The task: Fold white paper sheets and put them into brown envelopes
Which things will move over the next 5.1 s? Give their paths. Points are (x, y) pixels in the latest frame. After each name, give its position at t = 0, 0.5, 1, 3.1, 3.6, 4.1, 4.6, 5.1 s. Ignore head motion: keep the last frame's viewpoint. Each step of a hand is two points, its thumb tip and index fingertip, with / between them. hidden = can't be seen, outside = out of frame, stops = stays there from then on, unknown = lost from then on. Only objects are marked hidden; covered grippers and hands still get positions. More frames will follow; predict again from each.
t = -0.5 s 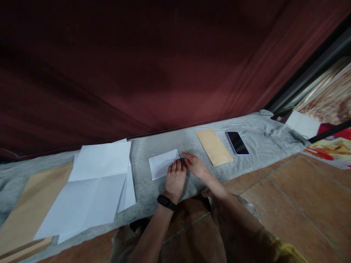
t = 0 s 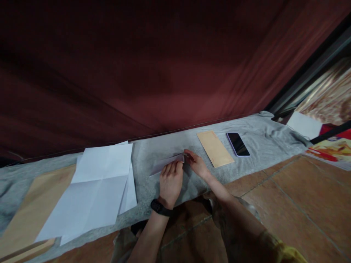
small folded white paper: (167, 163) (169, 165) (175, 173) (173, 172) (176, 164) (195, 148) (195, 160) (189, 169)
brown envelope: (32, 210) (32, 210) (32, 210) (6, 224) (31, 180) (157, 162) (158, 160) (155, 159)
left hand: (179, 169)/(182, 164) (152, 165)/(147, 165) (161, 166)/(161, 167) outside (74, 214)/(59, 221) (170, 177)/(161, 179) (169, 178)/(163, 169) (170, 178)/(169, 174)
right hand: (187, 159)/(182, 151) (180, 159)/(175, 158) (181, 167)/(180, 167) (181, 171)/(181, 170) (184, 164)/(184, 164) (202, 152)/(201, 152) (202, 161)/(201, 162) (197, 171)/(196, 170)

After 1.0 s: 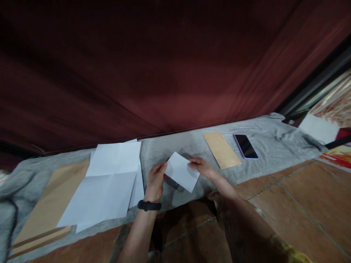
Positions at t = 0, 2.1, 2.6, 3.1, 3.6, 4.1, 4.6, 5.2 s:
small folded white paper: (182, 172) (179, 170) (182, 163) (202, 148) (201, 159) (196, 169) (198, 168) (198, 178)
brown envelope: (52, 199) (31, 209) (56, 170) (165, 160) (165, 158) stops
left hand: (169, 164)/(168, 166) (13, 241)/outside (90, 204)/(77, 209) (177, 176)/(168, 177) (175, 176)/(169, 167) (177, 177)/(175, 173) (175, 178)/(176, 174) (176, 178)/(177, 177)
right hand: (187, 166)/(186, 166) (187, 170)/(187, 169) (191, 164)/(191, 163) (209, 152)/(208, 152) (209, 161)/(207, 162) (203, 170)/(202, 170) (204, 171)/(203, 174) (204, 181)/(204, 183)

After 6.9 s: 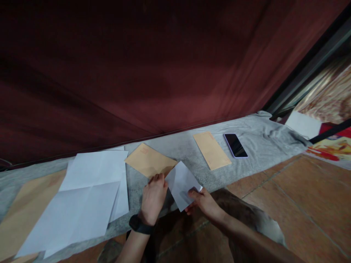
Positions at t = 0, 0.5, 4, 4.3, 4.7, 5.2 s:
small folded white paper: (184, 185) (182, 187) hidden (185, 178) (184, 178) (182, 179)
brown envelope: (150, 162) (151, 163) (158, 162) stops
left hand: (162, 182)/(164, 182) (163, 182)/(165, 184) (153, 172)/(152, 171) (167, 179)/(167, 182) (172, 182)/(172, 186) (171, 184)/(168, 190)

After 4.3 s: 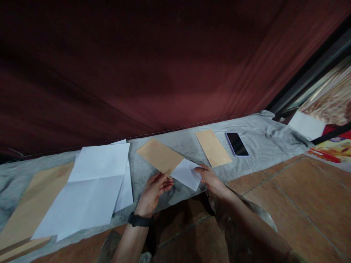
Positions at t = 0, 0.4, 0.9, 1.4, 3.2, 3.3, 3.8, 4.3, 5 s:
small folded white paper: (186, 173) (185, 174) (183, 174) (182, 171) (177, 176) (176, 177) hidden hidden hidden
left hand: (169, 173)/(169, 177) (173, 177)/(173, 180) (172, 179)/(170, 184) (175, 182)/(172, 186) unknown
right hand: (194, 170)/(193, 170) (193, 169)/(191, 168) (188, 176)/(189, 180) (183, 171)/(185, 176) (181, 175)/(182, 159) (180, 176)/(179, 160) (177, 176)/(173, 166) (175, 180)/(168, 175) (178, 186)/(172, 183)

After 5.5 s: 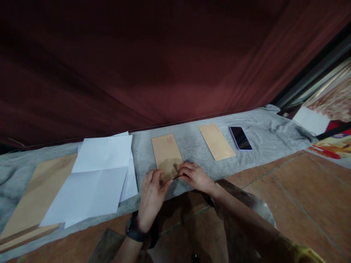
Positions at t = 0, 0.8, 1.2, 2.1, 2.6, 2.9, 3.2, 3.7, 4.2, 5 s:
brown envelope: (167, 155) (167, 155) (167, 155) (167, 156) (167, 156) (168, 156) (164, 151) (183, 139) (214, 136) (217, 136)
left hand: (169, 179)/(164, 174) (163, 179)/(163, 182) (168, 181)/(173, 172) (176, 192)/(168, 175) (164, 178)/(158, 165) (164, 178)/(155, 165) (166, 177)/(158, 169) (173, 166)/(169, 163) (185, 170)/(183, 169) (186, 174)/(185, 173)
right hand: (180, 178)/(180, 178) (183, 173)/(183, 172) (184, 172)/(184, 172) (184, 172)/(184, 169) (184, 171)/(183, 163) (182, 170)/(184, 164) (178, 171)/(181, 164) (197, 153)/(195, 151) (229, 143)/(226, 142) (235, 141)/(234, 142)

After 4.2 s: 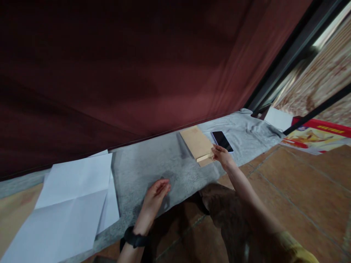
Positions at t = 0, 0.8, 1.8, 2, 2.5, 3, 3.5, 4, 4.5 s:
creased white paper sheet: (69, 202) (69, 202) (69, 202) (69, 202) (69, 202) (69, 202) (75, 201) (123, 184) (161, 171)
left hand: (170, 184)/(169, 183) (171, 187)/(172, 186) (170, 192)/(172, 188) (170, 192)/(172, 188) (164, 192)/(167, 187) (26, 235)/outside (42, 240)/(29, 250) unknown
right hand: (211, 149)/(209, 147) (216, 146)/(216, 147) (201, 162)/(200, 160) (201, 163)/(199, 161) (199, 159)/(201, 161) (182, 169)/(181, 171) (171, 178)/(170, 180) (171, 178)/(165, 172) (185, 170)/(178, 157)

